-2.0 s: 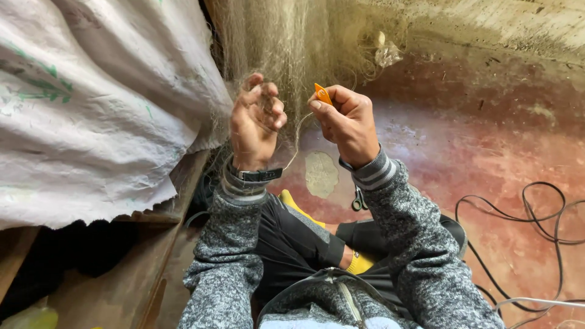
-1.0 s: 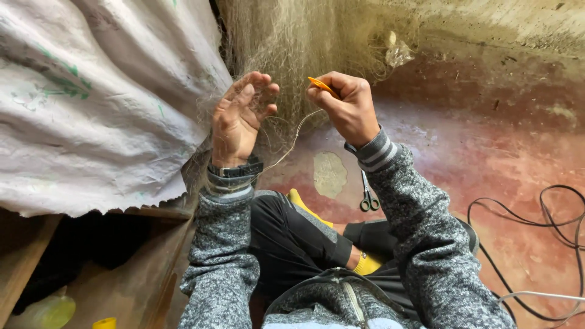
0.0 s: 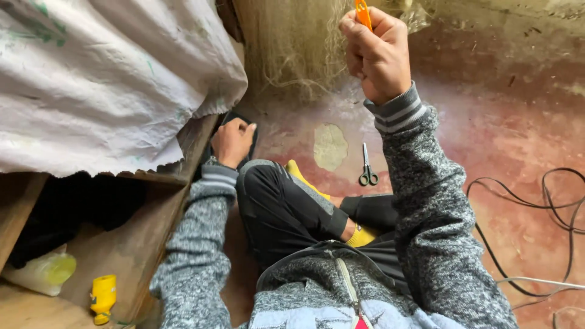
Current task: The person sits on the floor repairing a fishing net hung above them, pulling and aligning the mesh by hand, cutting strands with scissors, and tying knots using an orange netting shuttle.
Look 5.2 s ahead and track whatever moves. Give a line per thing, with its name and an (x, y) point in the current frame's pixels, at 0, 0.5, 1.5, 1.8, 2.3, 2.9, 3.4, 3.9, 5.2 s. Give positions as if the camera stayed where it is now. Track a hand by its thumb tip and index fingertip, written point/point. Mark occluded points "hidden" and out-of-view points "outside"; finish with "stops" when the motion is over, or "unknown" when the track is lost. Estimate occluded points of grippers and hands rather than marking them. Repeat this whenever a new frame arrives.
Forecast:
orange netting shuttle: (363, 16) (386, 27) (314, 36) (324, 32) (336, 34) (342, 35) (344, 36) (344, 37) (346, 41)
translucent fishing net: (302, 41) (332, 21) (334, 5) (326, 3) (331, 1) outside outside stops
left hand: (254, 125)/(247, 134) (353, 13)/(356, 32) (294, 28)/(294, 20) (293, 36)/(295, 32) (306, 28)/(302, 24) (300, 25)/(299, 32) (306, 29)/(313, 26) (309, 27)/(309, 32) (302, 29)/(310, 26)
right hand: (346, 20)/(348, 29) (371, 26)/(362, 33) (302, 21)/(288, 16) (308, 20)/(299, 20) (318, 22)/(309, 23) (324, 24)/(315, 26) (325, 25)/(317, 26) (326, 27)/(316, 28) (326, 31)/(318, 30)

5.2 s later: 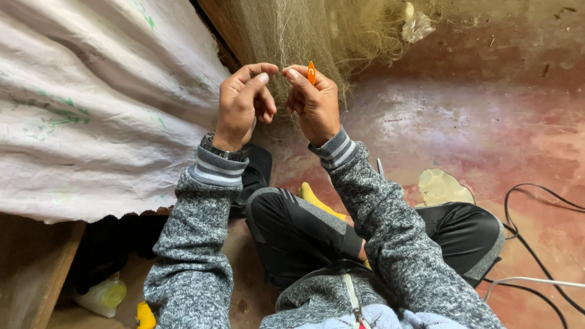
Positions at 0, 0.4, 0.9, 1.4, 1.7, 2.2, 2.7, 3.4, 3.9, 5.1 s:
orange netting shuttle: (311, 77) (308, 78) (290, 88) (286, 85) (293, 79) (299, 76) (288, 84) (291, 78) (291, 75) (302, 74)
translucent fishing net: (298, 40) (296, 41) (286, 47) (283, 47) (287, 42) (292, 41) (295, 38) (288, 43) (283, 43) (287, 48)
left hand: (266, 75)/(275, 71) (267, 79)/(271, 79) (257, 82)/(259, 82) (256, 84)/(259, 83) (258, 83)/(265, 76) (268, 87)/(271, 80) (276, 73)/(278, 73) (260, 70)/(262, 76) (254, 77)/(256, 78) (247, 81)/(251, 87)
right hand: (289, 72)/(285, 71) (289, 75)/(283, 76) (268, 89)/(265, 85) (263, 88)/(264, 88) (269, 84)/(268, 82) (275, 79)/(273, 77) (282, 80)/(278, 76) (270, 77)/(269, 83) (271, 75)/(270, 80) (299, 75)/(293, 66)

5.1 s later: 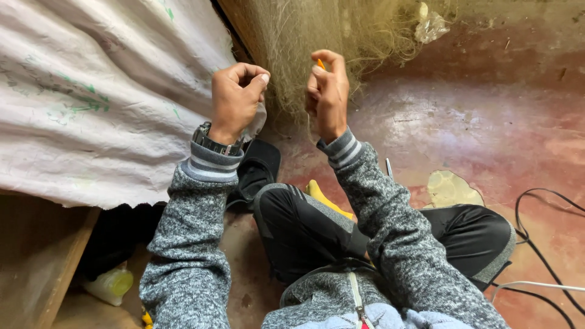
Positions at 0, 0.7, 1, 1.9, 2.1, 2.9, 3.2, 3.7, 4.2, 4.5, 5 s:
orange netting shuttle: (321, 67) (254, 98) (238, 100) (341, 73) (362, 64) (285, 73) (273, 61) (276, 57) (287, 71) (276, 73) (272, 72)
translucent fishing net: (306, 41) (284, 52) (265, 56) (323, 39) (329, 37) (313, 37) (309, 35) (305, 30) (311, 31) (312, 34) (309, 36)
left hand: (265, 73)/(269, 79) (223, 95)/(228, 95) (207, 86)/(210, 92) (297, 68)/(299, 73) (316, 69)/(318, 73) (271, 65)/(275, 69) (269, 68)/(273, 71) (272, 71)/(276, 73) (266, 68)/(270, 70) (266, 71)/(269, 72) (263, 73)/(266, 74)
right hand: (318, 68)/(312, 59) (258, 107)/(240, 94) (236, 103)/(237, 91) (333, 74)/(337, 85) (349, 63)/(350, 68) (297, 82)/(289, 59) (278, 63)/(276, 45) (279, 55)/(279, 42) (293, 65)/(285, 65) (288, 74)/(282, 69) (275, 75)/(276, 60)

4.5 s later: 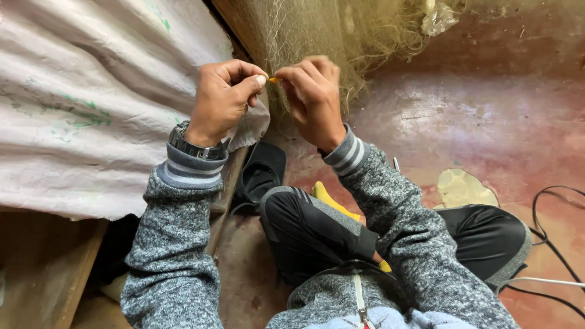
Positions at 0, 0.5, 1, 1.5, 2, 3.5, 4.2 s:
orange netting shuttle: (274, 80) (269, 80) (273, 82) (267, 78) (362, 76) (345, 210) (322, 242)
translucent fishing net: (309, 38) (307, 41) (305, 42) (303, 41) (301, 52) (309, 56) (304, 69)
left hand: (264, 78)/(267, 79) (261, 81)/(264, 82) (261, 81)/(264, 83) (265, 82)/(268, 83) (260, 80)/(264, 83) (263, 91)/(270, 90) (268, 120)/(272, 117)
right hand: (286, 81)/(280, 76) (273, 83)/(273, 68) (280, 84)/(278, 71) (267, 77)/(264, 71) (326, 77)/(332, 64) (325, 199)/(306, 206) (315, 236)/(293, 241)

